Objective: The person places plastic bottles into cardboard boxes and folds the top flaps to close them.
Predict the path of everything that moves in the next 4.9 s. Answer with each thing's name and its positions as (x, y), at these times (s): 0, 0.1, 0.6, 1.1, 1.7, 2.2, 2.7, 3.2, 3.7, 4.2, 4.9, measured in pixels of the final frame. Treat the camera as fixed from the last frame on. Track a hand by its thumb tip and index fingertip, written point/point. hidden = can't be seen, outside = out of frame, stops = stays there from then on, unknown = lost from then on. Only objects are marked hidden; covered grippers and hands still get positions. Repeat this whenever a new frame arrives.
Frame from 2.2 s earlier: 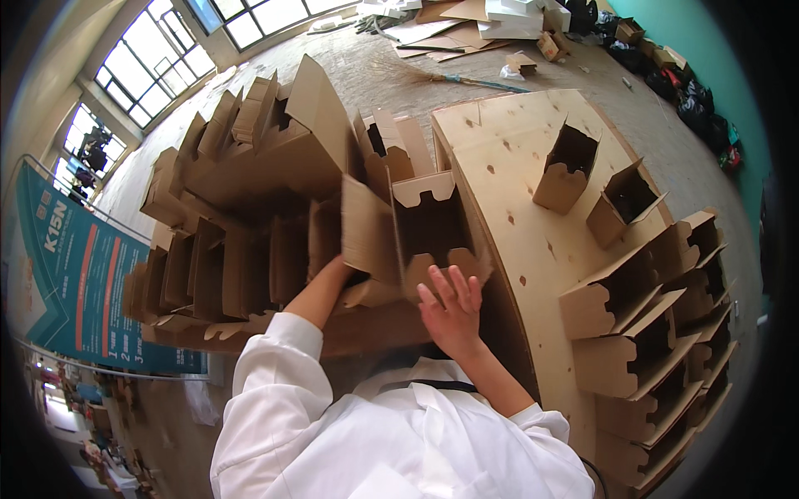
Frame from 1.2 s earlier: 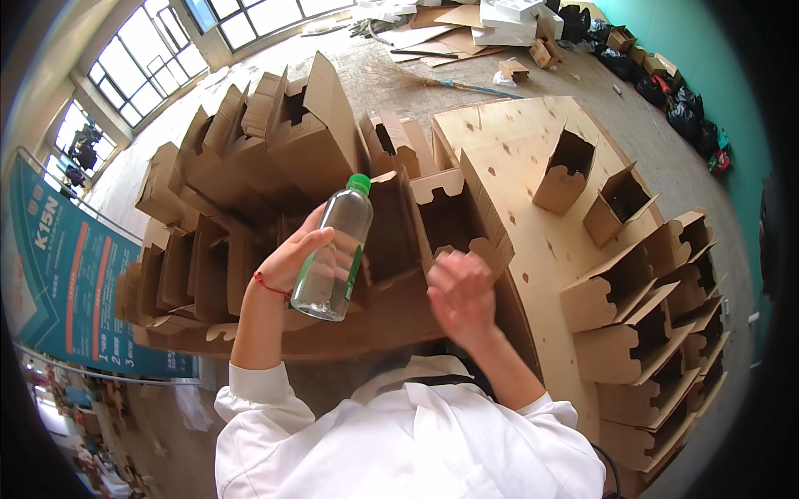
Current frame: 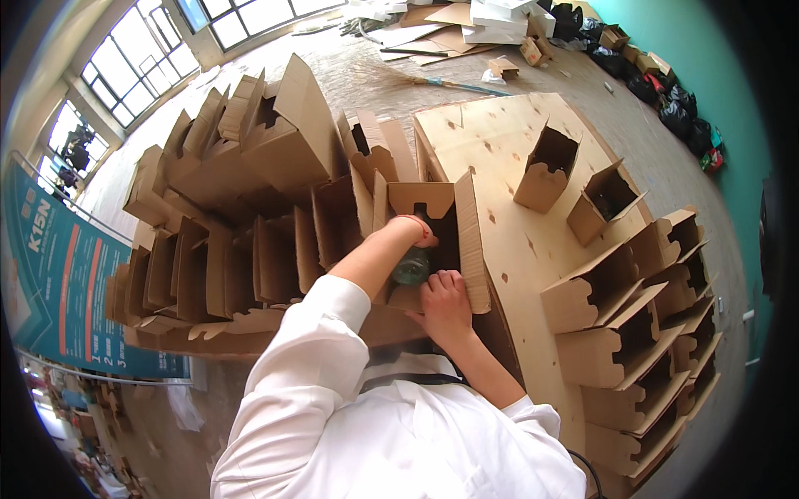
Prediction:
brown cardboard box: (434, 243) (437, 244) (439, 235) (423, 231) (423, 223) (424, 219) (427, 225) stops
clear plastic bottle with green cap: hidden hidden hidden hidden hidden hidden hidden hidden hidden (289, 285) (260, 255)
left hand: (436, 245)/(422, 234) (438, 244)/(425, 223) (438, 243)/(431, 242) (424, 288)/(407, 230) (422, 283)/(422, 243) (419, 279)/(424, 247) (308, 300)/(302, 293) (321, 284)/(315, 281) (332, 273)/(319, 250) (311, 264)/(304, 235) (271, 244)/(262, 209)
right hand: (414, 313)/(426, 292) (416, 312)/(428, 291) (423, 301)/(434, 273) (424, 299)/(437, 254) (436, 281)/(433, 245) (441, 278)/(436, 247) (357, 273)/(344, 253) (344, 298)/(327, 276) (338, 297)/(328, 290) (322, 298)/(308, 273) (327, 298)/(321, 268)

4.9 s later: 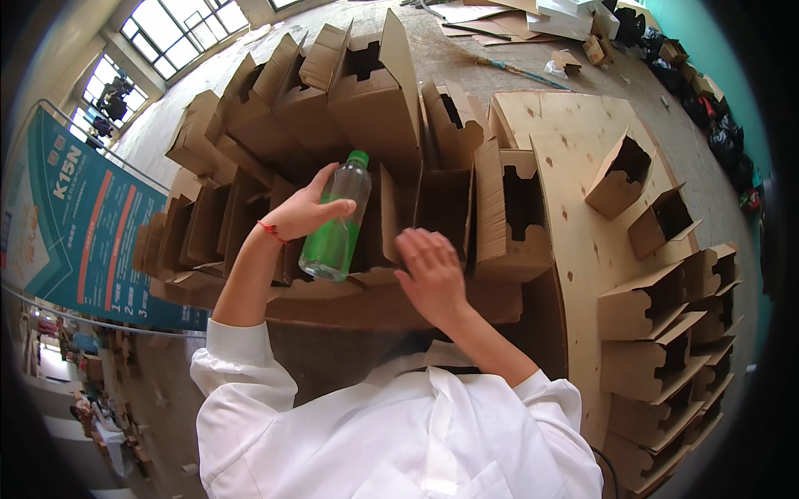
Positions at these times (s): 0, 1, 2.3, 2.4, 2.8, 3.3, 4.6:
brown cardboard box: (512, 212) (512, 212) (512, 212) (512, 212) (512, 212) (500, 195) (508, 195)
brown cardboard box: (443, 222) (425, 214) (431, 216) (433, 213) (437, 214) (442, 201) (445, 206)
left hand: (356, 208)/(340, 168) (430, 229)/(431, 218) (465, 211)/(448, 184) (464, 233)/(449, 200) (449, 272)/(458, 231) (455, 251)/(462, 213) (350, 248)/(350, 230)
right hand: (403, 274)/(404, 242) (440, 278)/(432, 265) (437, 265)/(437, 250) (449, 270)/(446, 257) (517, 265)/(556, 218) (522, 249)/(530, 213) (342, 282)/(336, 275)

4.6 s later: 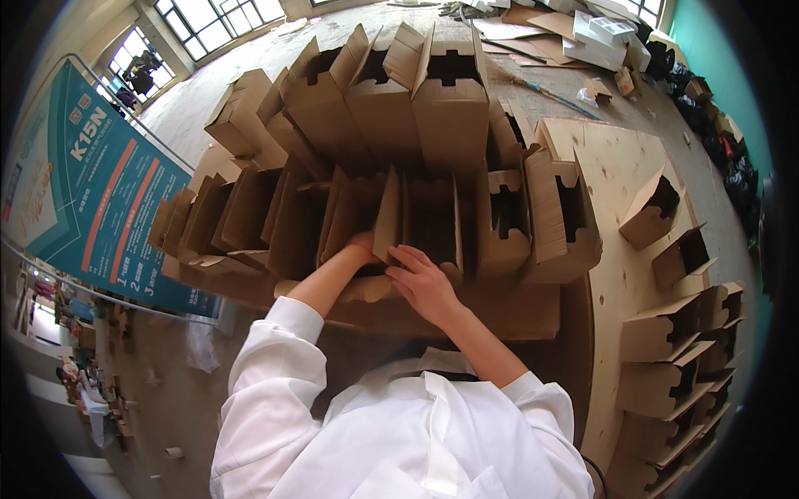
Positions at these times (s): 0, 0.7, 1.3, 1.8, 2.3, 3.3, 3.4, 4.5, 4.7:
brown cardboard box: (432, 227) (432, 227) (451, 233) (438, 229) (435, 230) (436, 227) (436, 227) (448, 211) (448, 206)
clear plastic bottle with green cap: hidden (369, 208) (445, 251) (440, 237) hidden hidden hidden hidden hidden
left hand: (393, 252)/(393, 233) (378, 186)/(381, 160) (440, 227)/(432, 218) (452, 245)/(435, 214) (430, 217)/(422, 186) (441, 231)/(431, 197) (442, 234)/(431, 199) (456, 232)/(444, 211) (462, 229)/(450, 206)
right hand: (398, 286)/(394, 278) (416, 279)/(417, 253) (429, 293)/(429, 293) (426, 293)/(425, 292) (452, 266)/(453, 239) (435, 288)/(438, 253) (436, 288)/(438, 254) (464, 266)/(457, 250) (469, 264)/(464, 245)

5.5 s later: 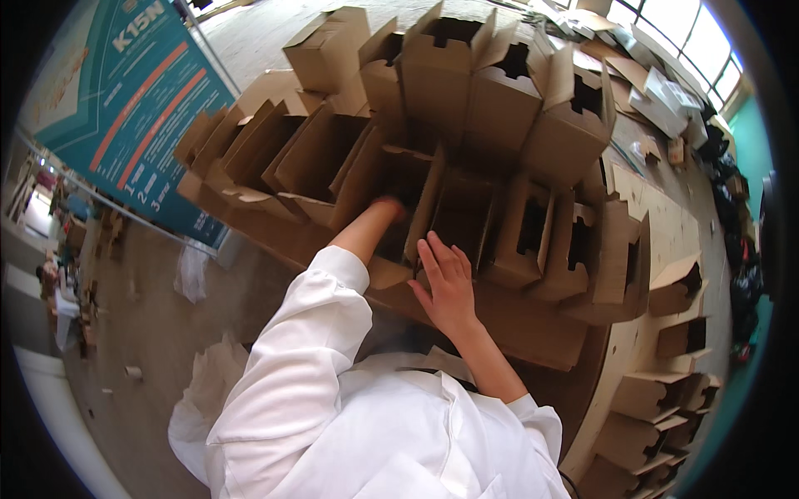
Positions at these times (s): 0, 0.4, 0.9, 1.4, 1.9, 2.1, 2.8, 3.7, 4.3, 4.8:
brown cardboard box: (462, 222) (462, 222) (462, 222) (472, 235) (478, 242) (479, 242) (471, 227) (459, 223) (453, 228) (465, 222)
clear plastic bottle with green cap: (392, 206) (392, 201) (388, 201) (449, 226) (475, 226) (478, 234) hidden hidden hidden hidden
left hand: (398, 221)/(394, 214) (398, 217)/(382, 200) (401, 207)/(396, 161) (461, 230)/(467, 186) (486, 226)/(481, 182) (494, 232)/(476, 198) (440, 238)/(438, 218) (463, 205)/(477, 170) (444, 214)/(444, 210) (471, 226)/(472, 193)
right hand: (414, 283)/(422, 242) (418, 271)/(419, 235) (430, 276)/(440, 240) (452, 281)/(453, 272) (463, 287)/(464, 280) (464, 286)/(464, 280) (464, 285)/(462, 272) (457, 275)/(456, 255) (467, 266)/(484, 237) (455, 270)/(458, 242)

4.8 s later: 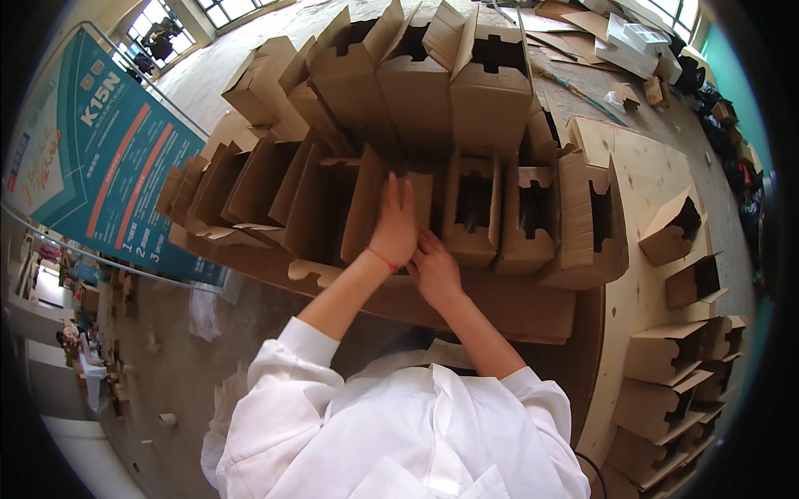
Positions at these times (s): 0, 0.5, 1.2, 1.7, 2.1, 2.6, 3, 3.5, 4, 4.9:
brown cardboard box: (407, 215) (406, 214) (413, 199) stops
brown cardboard box: (327, 210) (327, 210) (327, 210) (329, 224) (332, 218) (343, 219) (336, 222) (351, 220) (336, 212) (326, 206)
left hand: (415, 217)/(406, 184) (404, 267)/(408, 238) (388, 270)/(387, 243) (320, 262)/(311, 243) (255, 219)/(254, 214) (269, 257)/(276, 249) (297, 210)/(295, 211) (351, 191)/(356, 165) (350, 200)/(356, 180) (332, 244)/(322, 204)
right hand: (411, 263)/(405, 235) (421, 268)/(418, 247) (422, 254)/(422, 227) (361, 262)/(379, 220) (382, 258)/(384, 227) (388, 266)/(395, 254) (377, 266)/(389, 246) (343, 290)/(337, 247) (322, 269)/(307, 247) (336, 266)/(339, 236)

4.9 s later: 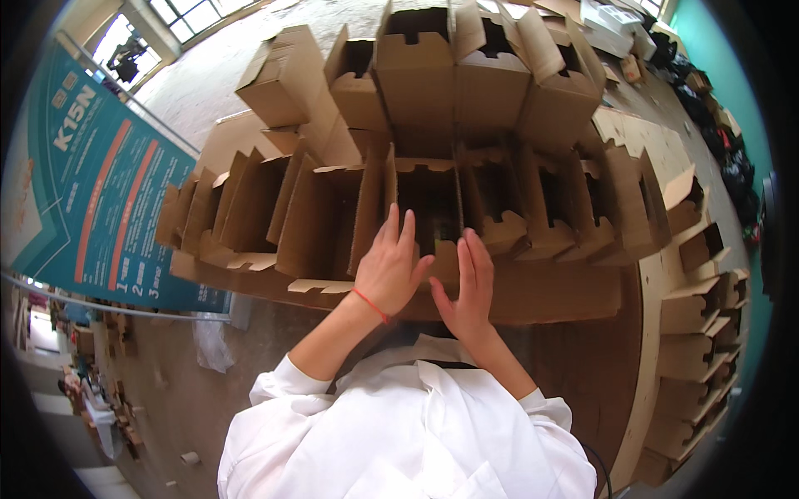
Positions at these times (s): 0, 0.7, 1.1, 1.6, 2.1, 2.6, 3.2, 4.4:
brown cardboard box: (424, 215) (428, 195) (428, 183) (435, 193) stops
clear plastic bottle with green cap: (279, 227) (279, 227) (279, 227) (279, 227) (306, 223) (265, 221) (302, 221) hidden
left hand: (427, 256)/(407, 212) (422, 263)/(430, 226) (430, 257)/(429, 222) (255, 223)/(258, 218) (311, 228)/(307, 220) (270, 219)/(265, 196) (305, 218)/(311, 220) (348, 236)/(346, 238)
right hand: (432, 280)/(446, 247) (448, 260)/(438, 238) (452, 251)/(449, 219) (371, 270)/(372, 226) (382, 271)/(373, 233) (381, 271)/(370, 236) (375, 271)/(368, 233) (416, 295)/(416, 262)

